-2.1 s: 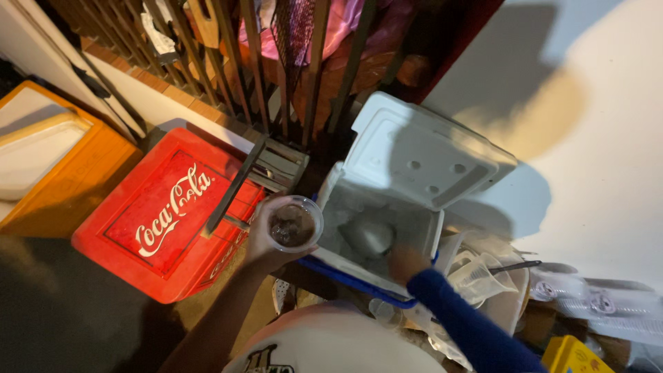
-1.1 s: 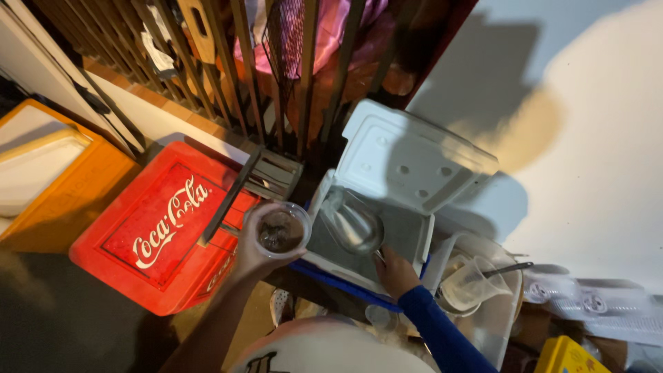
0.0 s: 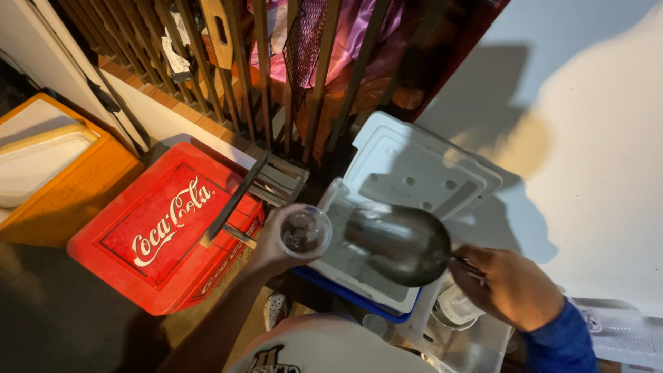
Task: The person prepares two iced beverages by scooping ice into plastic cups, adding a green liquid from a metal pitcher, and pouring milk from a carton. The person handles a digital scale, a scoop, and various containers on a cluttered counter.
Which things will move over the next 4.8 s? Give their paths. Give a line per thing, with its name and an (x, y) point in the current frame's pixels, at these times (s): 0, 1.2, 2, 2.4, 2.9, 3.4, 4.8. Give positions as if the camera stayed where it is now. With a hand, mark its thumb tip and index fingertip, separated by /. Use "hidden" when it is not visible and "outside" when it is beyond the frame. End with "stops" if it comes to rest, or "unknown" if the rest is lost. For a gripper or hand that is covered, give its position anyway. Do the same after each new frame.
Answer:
clear plastic cup of iced brown drink: (305, 232) (283, 227) (284, 227) (286, 228) (285, 227) (291, 225) (284, 224)
metal ice scoop: (400, 245) (371, 232) (381, 227) (391, 237) (392, 246) (364, 223) (353, 249)
left hand: (322, 257)/(304, 207) (304, 249)/(280, 203) (305, 252)/(281, 204) (306, 253)/(283, 204) (304, 251)/(282, 203) (309, 250)/(288, 203) (305, 248)/(281, 201)
right hand: (452, 272)/(447, 259) (390, 254)/(394, 249) (413, 247)/(409, 246) (404, 237)/(392, 237) (408, 245)/(409, 245) (382, 236)/(381, 236) (384, 274)/(382, 280)

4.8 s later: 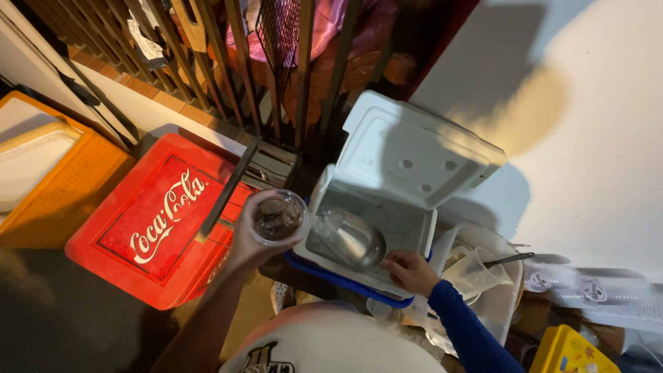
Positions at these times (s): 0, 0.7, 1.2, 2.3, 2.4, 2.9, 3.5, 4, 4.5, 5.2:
clear plastic cup of iced brown drink: (279, 218) (302, 210) (313, 208) (306, 204) (308, 211) (241, 287) outside outside outside outside
metal ice scoop: (351, 239) (390, 228) (381, 236) (381, 227) (379, 228) (357, 238) hidden hidden hidden hidden
white lid of the blue cooler: (418, 151) (418, 151) (418, 151) (418, 151) (418, 151) (412, 161) (318, 223) hidden hidden hidden
left hand: (301, 241)/(275, 194) (321, 239)/(302, 185) (333, 240)/(321, 186) (326, 230)/(302, 181) (326, 237)/(303, 188) (275, 302)/(230, 264) outside outside outside outside
right hand: (384, 264)/(382, 270) (437, 263)/(432, 267) (435, 269)/(428, 269) (410, 252)/(412, 251) (407, 247)/(412, 244) (431, 136)/(458, 112) (308, 230)/(318, 224) outside outside outside

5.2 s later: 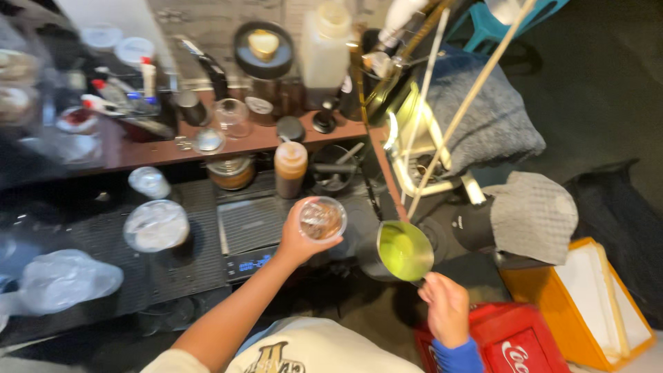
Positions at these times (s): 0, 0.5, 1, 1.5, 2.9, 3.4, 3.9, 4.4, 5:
clear plastic cup of iced brown drink: (321, 220) (377, 210) (374, 213) (372, 212) (372, 212) hidden hidden hidden hidden
metal pitcher of green liquid: (399, 252) (447, 263) (428, 267) (356, 253) (276, 260) (246, 242) (231, 242) (224, 240) (224, 239)
clear plastic cup of ice for the green drink: (67, 281) (67, 281) (67, 281) (67, 281) (215, 237) (202, 239) stops
left hand: (338, 239)/(313, 200) (390, 227)/(370, 191) (380, 240)/(360, 196) (220, 287)/(205, 286) (255, 250)/(227, 212) (249, 306)/(247, 290) (277, 313)/(276, 299) (242, 305)/(242, 293) (178, 252)/(186, 214)
right hand: (431, 278)/(426, 292) (478, 288)/(473, 300) (463, 289)/(454, 295) (401, 259)/(389, 263) (338, 241)/(354, 259) (304, 211)/(323, 232) (289, 205)/(315, 225) (270, 206)/(299, 217) (259, 207)/(287, 213)

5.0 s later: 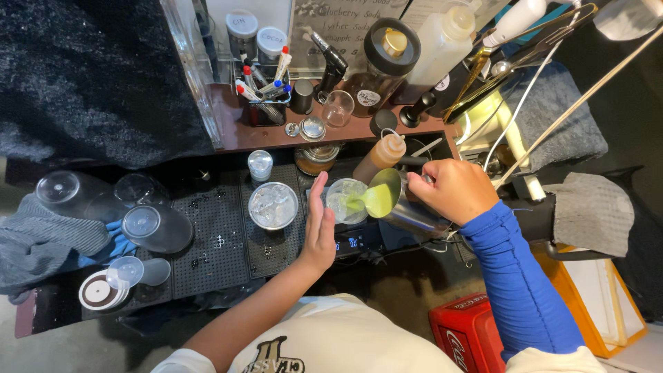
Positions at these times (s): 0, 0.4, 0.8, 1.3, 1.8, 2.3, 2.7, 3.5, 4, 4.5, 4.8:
metal pitcher of green liquid: (400, 200) (400, 197) (400, 196) (401, 197) (403, 198) (406, 197) (406, 197) (405, 195) (418, 209) (433, 237) (430, 242)
right hand: (411, 178)/(429, 186) (410, 175)/(428, 182) (409, 174)/(430, 183) (409, 175)/(432, 182) (410, 175)/(433, 180) (412, 174)/(434, 180) (412, 174)/(434, 180) (409, 172)/(432, 177) (464, 194)/(464, 211) (483, 231)/(484, 252) (481, 237)/(484, 259)

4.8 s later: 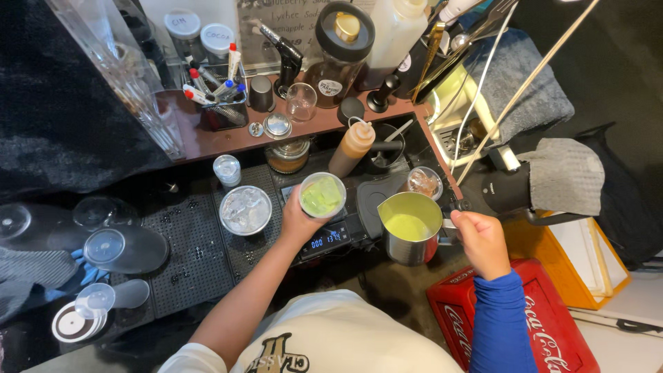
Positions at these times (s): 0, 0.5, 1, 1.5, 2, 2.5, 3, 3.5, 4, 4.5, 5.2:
metal pitcher of green liquid: (410, 226) (408, 228) (400, 230) (271, 266) (173, 255) (136, 260) stops
clear plastic cup of ice for the green drink: (322, 196) (323, 200) (320, 195) (308, 184) stops
red Coca-Cola cooler lid: (530, 323) (530, 323) (530, 323) (530, 323) (530, 323) (530, 323) (530, 323) (530, 323) outside outside outside
left hand: (336, 211)/(312, 183) (339, 215)/(314, 183) (333, 213)/(306, 178) (247, 290)/(250, 288) (199, 368)/outside (253, 328)/(251, 336) (406, 324)/(393, 324) (512, 348)/(502, 343) (495, 332)/(489, 327) (596, 365)/(631, 349) (610, 355)/(653, 341)
right hand: (456, 215)/(461, 236) (452, 219)/(457, 241) (444, 224)/(447, 241) (323, 262)/(327, 269) (220, 277)/(222, 276) (338, 270)/(343, 257) (501, 344)/(507, 338) outside outside outside outside

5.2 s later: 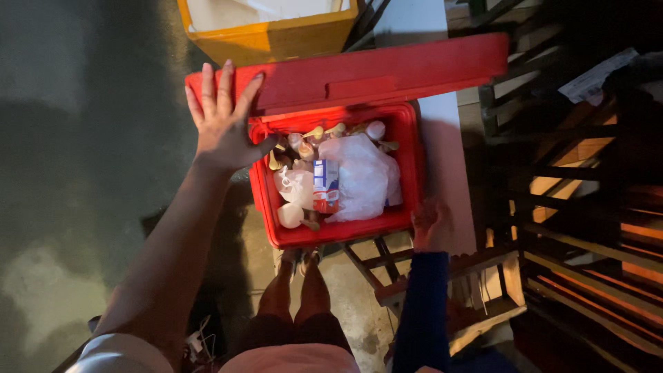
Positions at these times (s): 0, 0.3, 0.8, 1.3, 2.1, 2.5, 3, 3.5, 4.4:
red Coca-Cola cooler lid: (347, 77) (346, 84) (383, 79) (369, 89) (300, 91) (300, 91) (300, 91) (300, 91) hidden
red and white milk carton: (325, 186) (325, 186) (341, 198) (328, 175) (294, 246) outside outside outside outside
small white carton cap: hidden hidden hidden (319, 203) (325, 233) (277, 350) outside outside outside
left hand: (279, 142)/(259, 76) (279, 146)/(256, 82) (292, 146)/(268, 69) (297, 160)/(285, 105) (299, 285)/(257, 226) outside outside outside outside
right hand: (441, 203)/(437, 206) (422, 195)/(418, 200) (342, 208)/(338, 211) (329, 192)/(323, 195) (299, 242)/(287, 223) outside outside outside outside

